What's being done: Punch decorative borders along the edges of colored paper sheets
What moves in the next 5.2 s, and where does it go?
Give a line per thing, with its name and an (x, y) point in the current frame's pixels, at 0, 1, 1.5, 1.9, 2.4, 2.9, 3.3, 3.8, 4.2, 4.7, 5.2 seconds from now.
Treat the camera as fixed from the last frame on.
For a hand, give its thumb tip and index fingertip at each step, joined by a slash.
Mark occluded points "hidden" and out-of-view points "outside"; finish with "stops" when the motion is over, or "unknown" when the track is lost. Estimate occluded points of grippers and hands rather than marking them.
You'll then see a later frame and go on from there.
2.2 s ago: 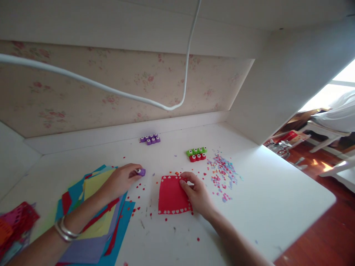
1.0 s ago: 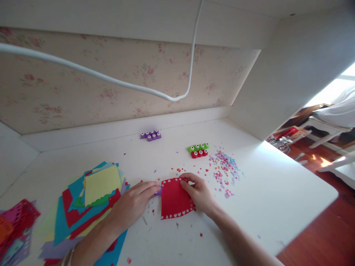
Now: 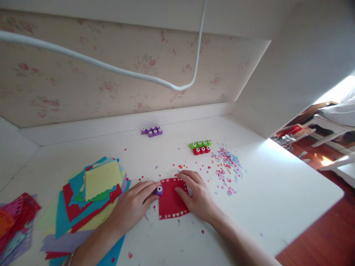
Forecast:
purple craft punch: (159, 191) (159, 191) (159, 188) (160, 190) (156, 191) (144, 182) (178, 147) (206, 134) (207, 139) stops
left hand: (157, 196)/(161, 185) (153, 195)/(157, 187) (154, 186)/(157, 181) (159, 185)/(159, 189) (157, 184)/(157, 190) (147, 182)/(149, 178) (181, 149)/(181, 144) (208, 135)/(208, 131) (208, 136)/(207, 132) (165, 133)/(165, 129) (164, 139)/(162, 140)
right hand: (181, 188)/(175, 178) (173, 197)/(166, 192) (172, 196)/(166, 191) (172, 197)/(167, 193) (174, 201)/(169, 196) (175, 204)/(169, 198) (174, 203)/(170, 197) (175, 202)/(172, 195) (175, 201)/(172, 194) (180, 187)/(179, 176) (185, 183)/(183, 182)

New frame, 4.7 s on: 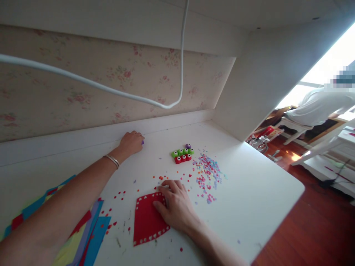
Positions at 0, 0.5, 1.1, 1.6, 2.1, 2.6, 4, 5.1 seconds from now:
red paper sheet with punched border: (151, 217) (153, 214) (153, 215) (153, 221) (156, 219) (155, 220) (153, 228) (148, 226)
purple craft punch: (143, 141) (144, 148) (123, 204) (131, 214) (134, 217) (135, 219) (135, 221) (136, 223)
left hand: (146, 143)/(146, 139) (144, 150)/(142, 152) (123, 207)/(128, 199) (129, 219)/(133, 206) (127, 222)/(137, 211) (126, 223)/(137, 214) (129, 225)/(138, 214) (129, 229)/(134, 219)
right hand: (157, 203)/(157, 189) (163, 197)/(160, 196) (161, 198)/(157, 197) (160, 199)/(154, 199) (160, 198)/(156, 197) (159, 200)/(154, 196) (156, 207)/(150, 206) (151, 226)/(143, 208)

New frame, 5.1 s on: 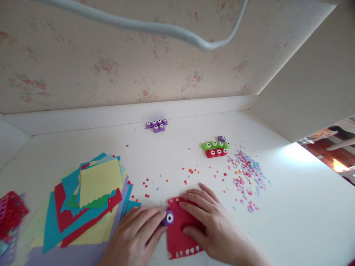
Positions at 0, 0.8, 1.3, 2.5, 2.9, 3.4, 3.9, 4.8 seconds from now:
red paper sheet with punched border: (184, 226) (182, 224) (183, 229) (184, 232) (184, 232) (184, 232) (184, 232) (189, 242)
purple craft punch: (169, 218) (169, 217) (169, 220) (157, 236) (189, 202) (219, 137) (217, 139) (220, 142)
left hand: (163, 225)/(168, 214) (164, 225)/(166, 210) (168, 213)/(170, 222) (156, 239)/(155, 212) (157, 251)/(156, 224) (143, 252)/(150, 237) (146, 244)/(153, 237) (162, 136)/(162, 129)
right hand: (187, 227)/(177, 205) (188, 226)/(177, 205) (190, 230)/(177, 207) (173, 250)/(159, 228) (200, 202)/(191, 193) (218, 135)/(219, 135) (218, 135)/(220, 134) (202, 218)/(198, 212)

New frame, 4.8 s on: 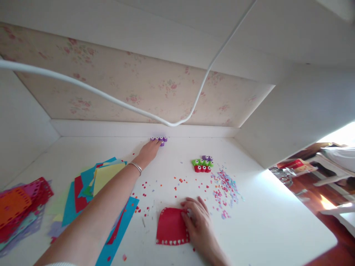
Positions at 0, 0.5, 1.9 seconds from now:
red paper sheet with punched border: (173, 226) (172, 200) (164, 209)
purple craft punch: (158, 143) (144, 172) (148, 205)
left hand: (162, 150)/(163, 144) (144, 174)/(149, 170) (146, 210)/(151, 200)
right hand: (184, 213)/(182, 209) (182, 191)/(185, 187) (173, 194)/(172, 189)

